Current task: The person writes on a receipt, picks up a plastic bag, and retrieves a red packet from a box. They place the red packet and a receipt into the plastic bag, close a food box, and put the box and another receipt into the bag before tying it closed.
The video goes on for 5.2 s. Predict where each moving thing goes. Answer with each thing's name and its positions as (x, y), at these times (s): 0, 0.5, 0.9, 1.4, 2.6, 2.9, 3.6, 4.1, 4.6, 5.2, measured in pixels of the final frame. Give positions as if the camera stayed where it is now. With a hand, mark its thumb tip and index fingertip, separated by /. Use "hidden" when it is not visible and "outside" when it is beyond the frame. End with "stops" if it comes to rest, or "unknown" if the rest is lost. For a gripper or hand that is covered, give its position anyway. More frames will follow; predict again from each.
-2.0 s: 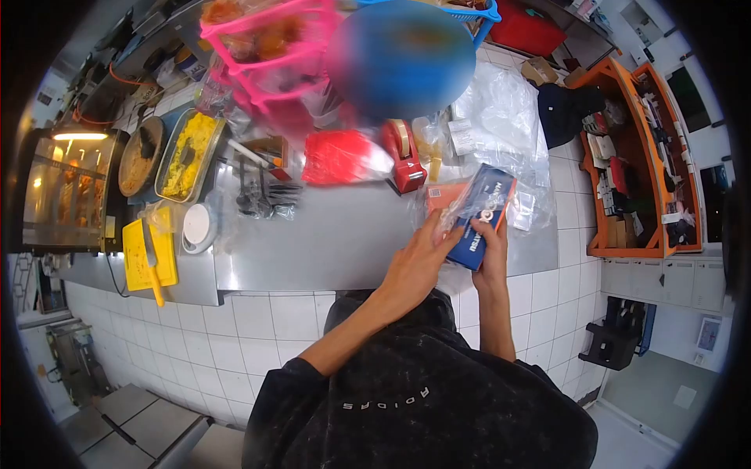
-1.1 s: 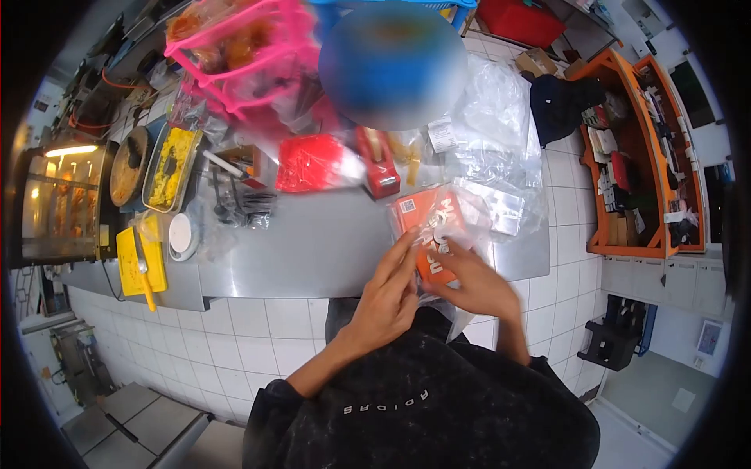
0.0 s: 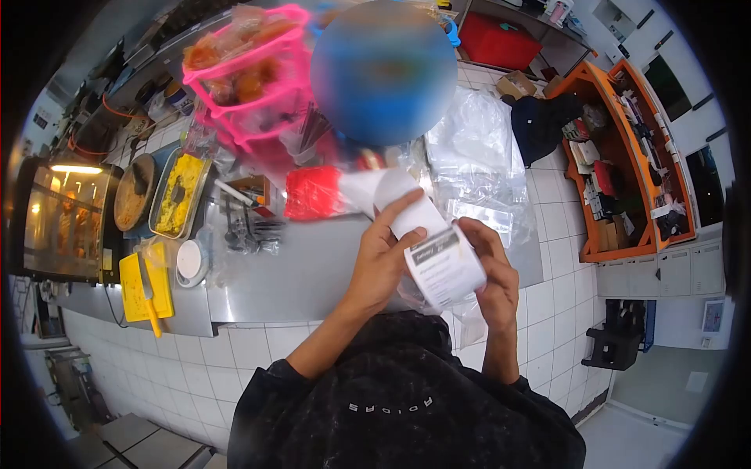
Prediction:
orange and navy food box: (434, 249) (434, 249) (434, 249) (434, 249) (434, 249) (434, 249) (434, 249) (434, 249) (434, 249) (405, 246)
clear plastic bag: (455, 299) (455, 299) (455, 299) (455, 299) (455, 299) (447, 267) (443, 264) (421, 255) (401, 259) (426, 257)
white paper receipt: (428, 240) (425, 248) (422, 256) (409, 244) (477, 286) (461, 286) (435, 245) (412, 228) (411, 229) (428, 248)
left hand: (424, 231)/(421, 196) (419, 247)/(408, 199) (410, 241)/(395, 191) (399, 238)/(399, 208) (430, 244)/(419, 206) (416, 279)/(430, 249) (411, 261)/(417, 248) (442, 242)/(441, 233) (431, 245)/(424, 220) (416, 226)/(419, 232)
right hand: (475, 290)/(462, 280) (453, 294)/(452, 275) (448, 285)/(441, 261) (430, 266)/(435, 236) (481, 270)/(477, 263) (464, 279)/(459, 271) (445, 250)/(438, 236) (422, 240)/(414, 219) (426, 237)/(419, 213) (487, 280)/(490, 270)

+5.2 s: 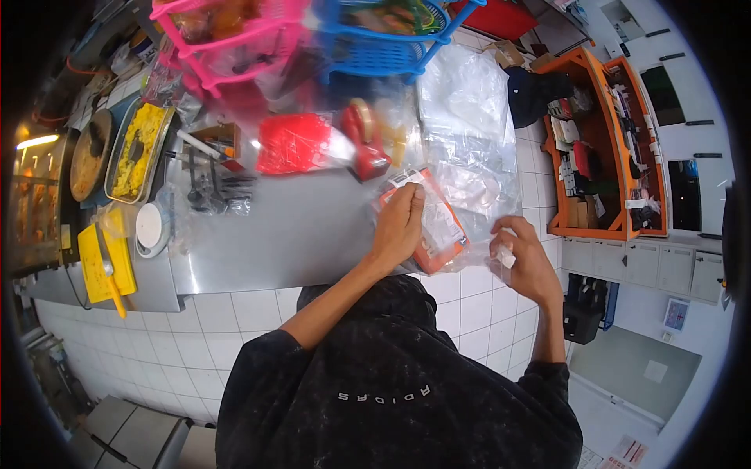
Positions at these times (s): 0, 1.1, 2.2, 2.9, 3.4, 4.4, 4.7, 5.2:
orange and navy food box: (425, 220) (447, 227) (401, 236) (413, 230) (399, 230) (349, 218) (343, 225) (298, 256)
clear plastic bag: (441, 232) (440, 224) (396, 233) (380, 242) (364, 238) (330, 229) (317, 253) (300, 263)
white paper receipt: (429, 217) (429, 209) (388, 227) (392, 214) (373, 232) (341, 210) (323, 218) (283, 238)
left hand: (420, 191)/(420, 198) (437, 217)/(424, 197) (392, 257)/(375, 219) (394, 240)/(386, 233) (360, 219)/(370, 227) (356, 266)/(323, 227) (337, 250)/(329, 235) (185, 293)/(238, 313)
right hand: (493, 258)/(499, 248) (465, 207)/(463, 197) (377, 226)/(378, 206) (402, 256)/(408, 200) (395, 237)/(403, 203) (330, 258)/(308, 236) (333, 259)/(306, 236) (382, 184)/(346, 203)

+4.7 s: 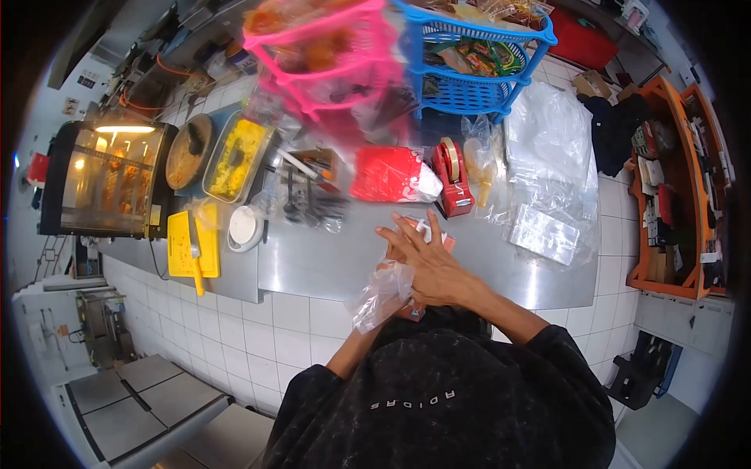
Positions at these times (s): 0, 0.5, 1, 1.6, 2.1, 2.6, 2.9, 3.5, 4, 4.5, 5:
orange and navy food box: (417, 260) (369, 280) (372, 307) (375, 300) (374, 296) (362, 286) (368, 293) (336, 308) (340, 276) (346, 279) (346, 281)
orange and navy food box: hidden (423, 267) (433, 298) (437, 298) (434, 298) (420, 284) (419, 320) (378, 293) hidden hidden hidden
clear plastic bag: (393, 279) (373, 286) (369, 313) (366, 302) (368, 298) (361, 288) (356, 295) (325, 313) (347, 279) (350, 282) (339, 283)
white paper receipt: (401, 250) (363, 263) (365, 305) (369, 306) (363, 305) (337, 329) (344, 280) (321, 284) (349, 263) (347, 265) (348, 276)
left hand: (412, 278)/(408, 264) (271, 292)/(311, 317) (265, 315)/(305, 333) (275, 275)/(308, 305) (275, 257)/(305, 291) (274, 237)/(297, 278) (266, 260)/(291, 306) (294, 287)/(324, 298) (352, 273)/(353, 255) (347, 283)/(342, 274) (339, 262)/(338, 265)
right hand: (406, 286)/(385, 263) (457, 227)/(425, 239) (428, 240)/(394, 248) (427, 236)/(398, 248) (430, 237)/(403, 250) (446, 284)/(426, 224) (466, 309)/(477, 226) (400, 314)/(404, 220) (352, 108)/(354, 105) (352, 110)/(359, 106) (353, 113)/(360, 107)

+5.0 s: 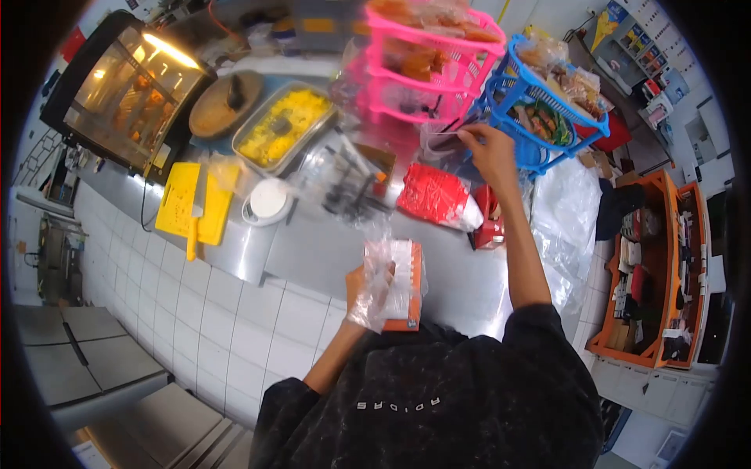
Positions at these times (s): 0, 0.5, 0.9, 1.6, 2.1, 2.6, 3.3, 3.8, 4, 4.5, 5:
thin black cable tie: (452, 132) (416, 289) (404, 294) (407, 272) (408, 269) (403, 271) (407, 269) (402, 271) (401, 272) (398, 275) hidden
left hand: (393, 263)/(386, 266) (392, 267)/(384, 271) (396, 265)/(383, 267) (398, 272)/(392, 266) (396, 272)/(390, 266) (396, 270)/(391, 269) (397, 272)/(391, 265) (396, 272)/(390, 269) (398, 271)/(393, 269) (395, 277)/(389, 271) (396, 281)/(391, 272)
right hand: (462, 132)/(464, 130) (422, 297)/(425, 292) (408, 300)/(413, 296) (414, 276)/(415, 271) (416, 276)/(415, 269) (414, 276)/(413, 269) (417, 274)/(414, 268) (412, 276)/(411, 269) (411, 275)/(413, 269) (407, 280)/(408, 276) (415, 289)/(417, 286)

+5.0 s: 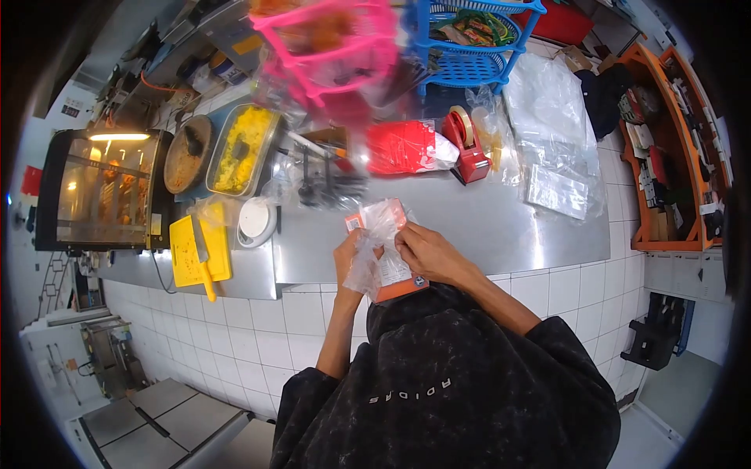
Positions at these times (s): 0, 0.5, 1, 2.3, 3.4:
orange and navy food box: (387, 250) (394, 257) (390, 254) (677, 250) (712, 188)
orange and navy food box: hidden hidden hidden (677, 220) (710, 179)
clear plastic bag: (378, 247) (380, 251) (380, 250) (677, 259) (713, 191)
white paper receipt: (387, 249) hidden hidden (679, 252) (713, 191)
left hand: (382, 247)/(374, 239) (365, 246)/(367, 240) (388, 247)/(368, 234) (653, 233)/(656, 236) (703, 175)/(700, 181)
right hand: (401, 247)/(404, 243) (395, 250)/(389, 243) (391, 250)/(389, 247) (691, 277)/(695, 279) (720, 190)/(721, 189)

